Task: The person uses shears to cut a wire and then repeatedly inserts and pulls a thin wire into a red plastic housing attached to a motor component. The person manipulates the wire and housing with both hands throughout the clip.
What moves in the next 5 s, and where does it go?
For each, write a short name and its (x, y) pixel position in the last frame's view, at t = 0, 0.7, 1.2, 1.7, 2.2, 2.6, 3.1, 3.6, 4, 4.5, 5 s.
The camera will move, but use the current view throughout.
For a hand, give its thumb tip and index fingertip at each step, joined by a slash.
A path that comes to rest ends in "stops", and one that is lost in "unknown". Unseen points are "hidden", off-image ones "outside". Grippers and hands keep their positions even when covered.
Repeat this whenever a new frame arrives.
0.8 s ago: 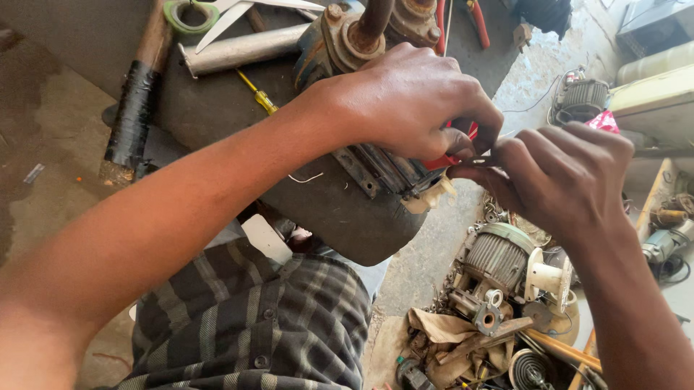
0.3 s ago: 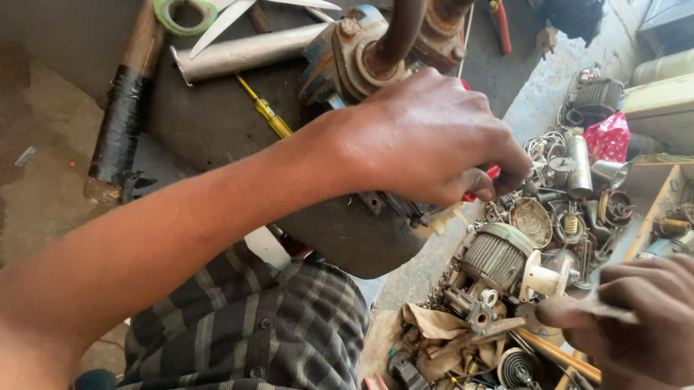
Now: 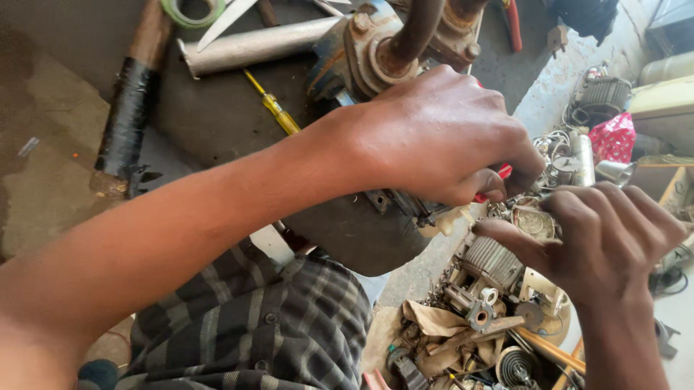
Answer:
dark metal cutting blade: (605, 314) (598, 314) (488, 221) (498, 208) (468, 292) (454, 278) (469, 209) (410, 270) (423, 318) (411, 280) (492, 208)
thin pale wire: hidden hidden hidden (516, 224) (495, 244) (478, 261) (462, 243) (475, 205) (487, 212) (485, 206) (493, 210)
left hand: (488, 192)/(519, 178) (504, 190)/(523, 180) (486, 181)/(495, 169) (482, 181)/(497, 169) (478, 187)/(497, 193) (464, 211)/(489, 199) (445, 186)/(474, 177) (468, 181)/(482, 178) (468, 183)/(485, 181) (468, 172)/(478, 170) (469, 182)/(478, 169)
right hand: (491, 221)/(561, 206) (542, 275)/(565, 278) (467, 225)/(533, 198) (487, 216)/(506, 190) (534, 313)/(523, 293) (473, 275)/(495, 274) (462, 203)/(462, 200) (503, 225)/(477, 216) (569, 318)/(523, 292) (530, 241)/(513, 245) (438, 201)/(499, 206)

